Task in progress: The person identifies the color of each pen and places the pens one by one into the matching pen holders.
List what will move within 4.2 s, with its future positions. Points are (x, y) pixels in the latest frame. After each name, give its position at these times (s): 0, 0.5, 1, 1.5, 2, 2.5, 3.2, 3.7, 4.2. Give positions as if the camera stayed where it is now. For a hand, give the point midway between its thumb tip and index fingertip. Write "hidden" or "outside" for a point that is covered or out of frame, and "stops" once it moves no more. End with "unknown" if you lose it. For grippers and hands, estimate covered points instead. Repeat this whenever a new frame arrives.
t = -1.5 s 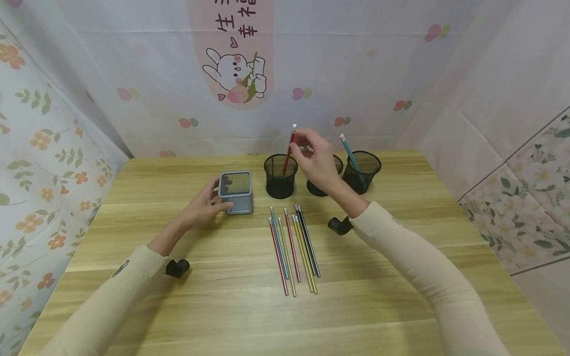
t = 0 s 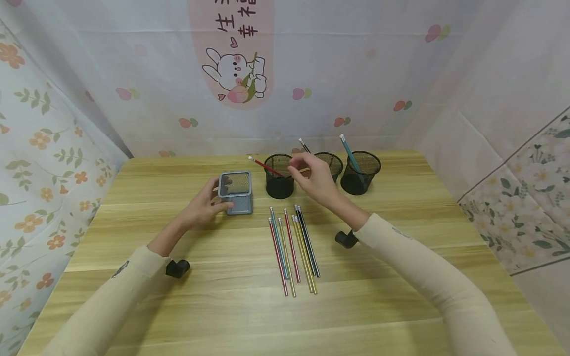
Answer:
right hand: (292, 167) (296, 178) (299, 191) (307, 210) (306, 221) stops

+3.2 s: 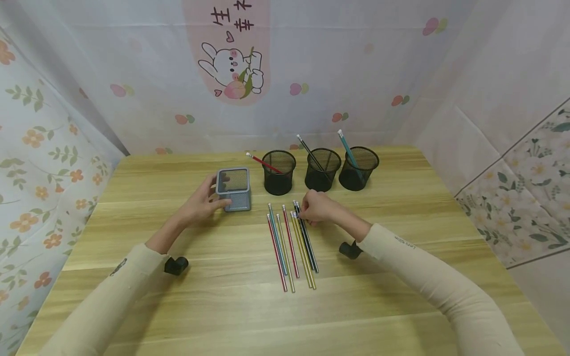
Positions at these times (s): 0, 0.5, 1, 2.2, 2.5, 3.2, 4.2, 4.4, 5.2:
black pencil: (307, 236) (311, 236) (313, 235) (325, 199) (326, 177) (329, 139) (322, 155) (320, 158) (315, 160)
right hand: (305, 218) (304, 219) (304, 219) (318, 179) (322, 156) (329, 118) (321, 137) (319, 142) (310, 152)

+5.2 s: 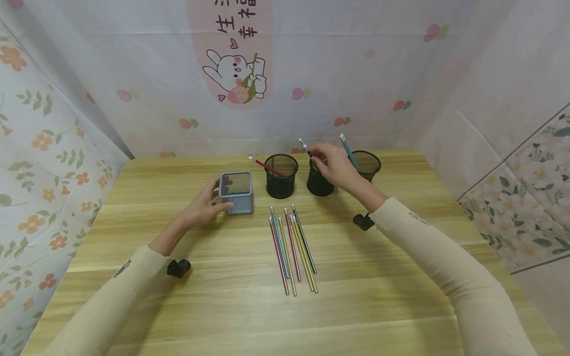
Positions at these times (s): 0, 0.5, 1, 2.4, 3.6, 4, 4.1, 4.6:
black pencil: (305, 239) (305, 239) (305, 239) (304, 239) (312, 239) (315, 237) (315, 236) (315, 230)
right hand: (312, 156) (314, 157) (313, 160) (299, 215) (302, 217) (307, 215) (306, 214) (305, 209)

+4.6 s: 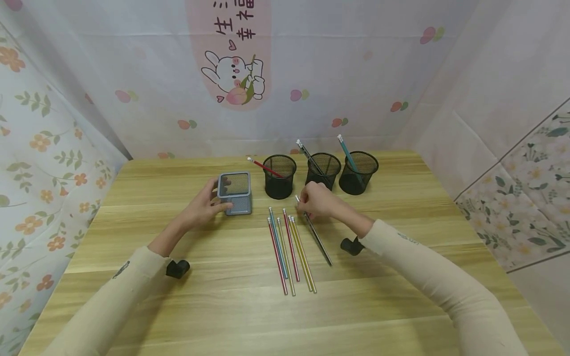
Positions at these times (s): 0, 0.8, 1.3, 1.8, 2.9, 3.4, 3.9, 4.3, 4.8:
black pencil: (313, 230) (316, 215) (320, 189) (324, 156) (323, 149) (321, 162) (318, 167) (317, 167) (315, 162)
right hand: (304, 209) (306, 191) (314, 164) (325, 132) (324, 125) (319, 143) (313, 155) (312, 156) (316, 159)

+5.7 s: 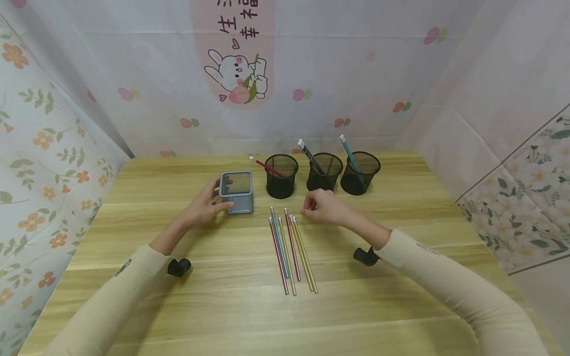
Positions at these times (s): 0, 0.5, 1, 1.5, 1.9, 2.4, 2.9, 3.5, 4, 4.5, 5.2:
yellow pencil: (305, 254) (305, 254) (314, 251) (320, 250) (322, 245) (323, 236) (318, 219) (305, 191) (297, 174) (287, 164) (266, 161)
right hand: (307, 213) (302, 229) (306, 230) (308, 230) (310, 224) (310, 213) (308, 196) (304, 171) (301, 156) (295, 146) (277, 143)

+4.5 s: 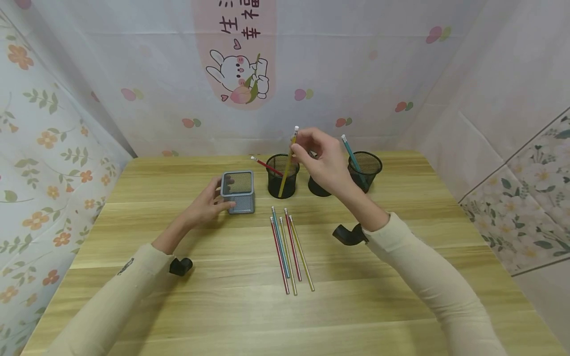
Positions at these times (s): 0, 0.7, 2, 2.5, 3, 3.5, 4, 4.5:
yellow pencil: (288, 164) (266, 160) (245, 189) (251, 189) stops
right hand: (296, 146) (278, 143) (253, 176) (267, 187) (291, 205) (298, 224) stops

